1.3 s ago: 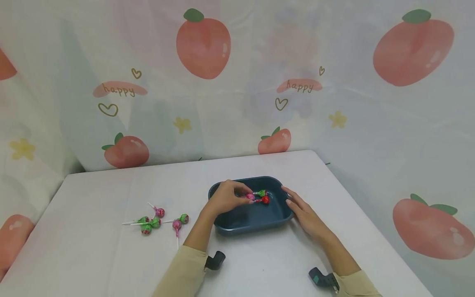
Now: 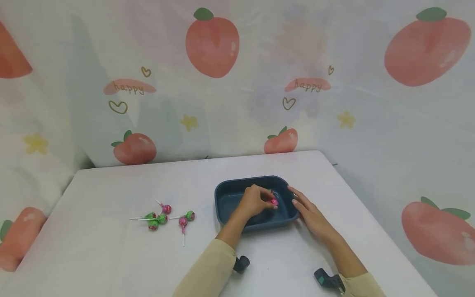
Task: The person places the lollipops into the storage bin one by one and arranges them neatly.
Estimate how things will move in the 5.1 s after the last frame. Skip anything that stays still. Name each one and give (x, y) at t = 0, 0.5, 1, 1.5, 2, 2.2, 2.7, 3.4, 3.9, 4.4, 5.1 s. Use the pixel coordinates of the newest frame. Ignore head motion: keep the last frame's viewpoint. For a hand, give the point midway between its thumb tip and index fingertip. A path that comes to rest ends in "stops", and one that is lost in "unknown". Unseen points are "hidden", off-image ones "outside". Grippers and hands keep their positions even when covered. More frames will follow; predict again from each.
left hand: (285, 202) (285, 206) (282, 205) (281, 204) (280, 203) (280, 203) (279, 204) (276, 202) (268, 203) (252, 204) (238, 201)

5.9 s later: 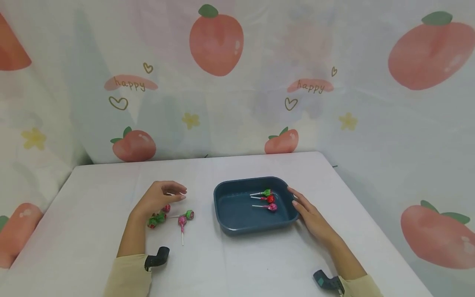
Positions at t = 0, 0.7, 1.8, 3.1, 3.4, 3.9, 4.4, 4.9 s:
pink lollipop: (165, 208) (165, 208) (165, 208) (167, 204) (169, 198) (172, 193) (177, 188) (192, 187)
left hand: (194, 194) (180, 199) (171, 203) (177, 205) (180, 199) (183, 194) (189, 189) (203, 188)

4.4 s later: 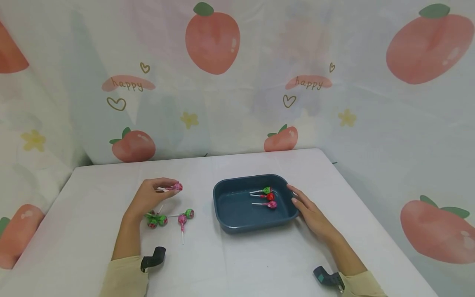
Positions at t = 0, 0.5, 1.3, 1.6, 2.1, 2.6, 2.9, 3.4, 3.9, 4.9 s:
pink lollipop: (177, 187) (191, 186) (219, 190) (229, 193) (240, 197) (246, 196) (252, 198) (262, 204) (271, 207) (276, 213)
left hand: (188, 188) (202, 187) (229, 191) (239, 195) (251, 198) (257, 196) (262, 198) (272, 204) (282, 207) (287, 211)

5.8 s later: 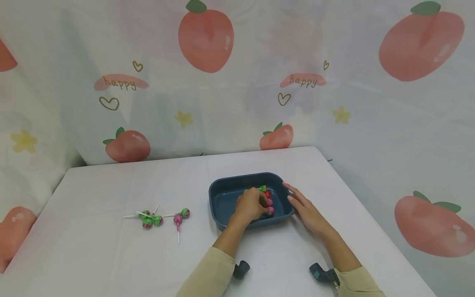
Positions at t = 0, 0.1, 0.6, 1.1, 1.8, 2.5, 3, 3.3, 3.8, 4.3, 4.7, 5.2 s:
left hand: (278, 208) (278, 208) (274, 205) (264, 203) (248, 205) (221, 197) (206, 201) (201, 206) (196, 210) (195, 212) (196, 212) (196, 207)

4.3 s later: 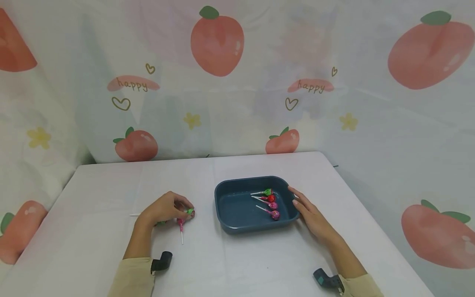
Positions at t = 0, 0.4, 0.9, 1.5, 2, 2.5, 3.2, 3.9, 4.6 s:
green lollipop: (190, 213) (190, 213) (191, 208) (193, 194) (200, 193) (213, 194) (226, 191) (260, 203) (276, 211)
left hand: (201, 213) (201, 212) (201, 208) (204, 195) (213, 194) (224, 194) (239, 193) (271, 204) (288, 212)

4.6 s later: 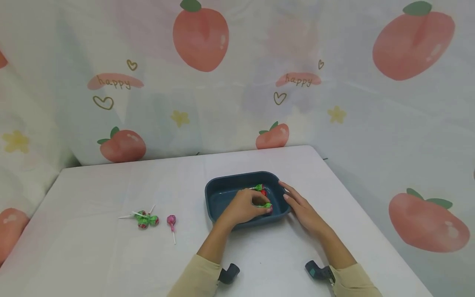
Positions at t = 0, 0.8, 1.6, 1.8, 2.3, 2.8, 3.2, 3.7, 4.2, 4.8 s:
green lollipop: (267, 206) (272, 213) (276, 212) (275, 212) stops
left hand: (279, 207) (281, 210) (283, 203) (286, 198) (287, 207) (261, 205) (218, 197) (176, 199) (163, 204) (155, 209)

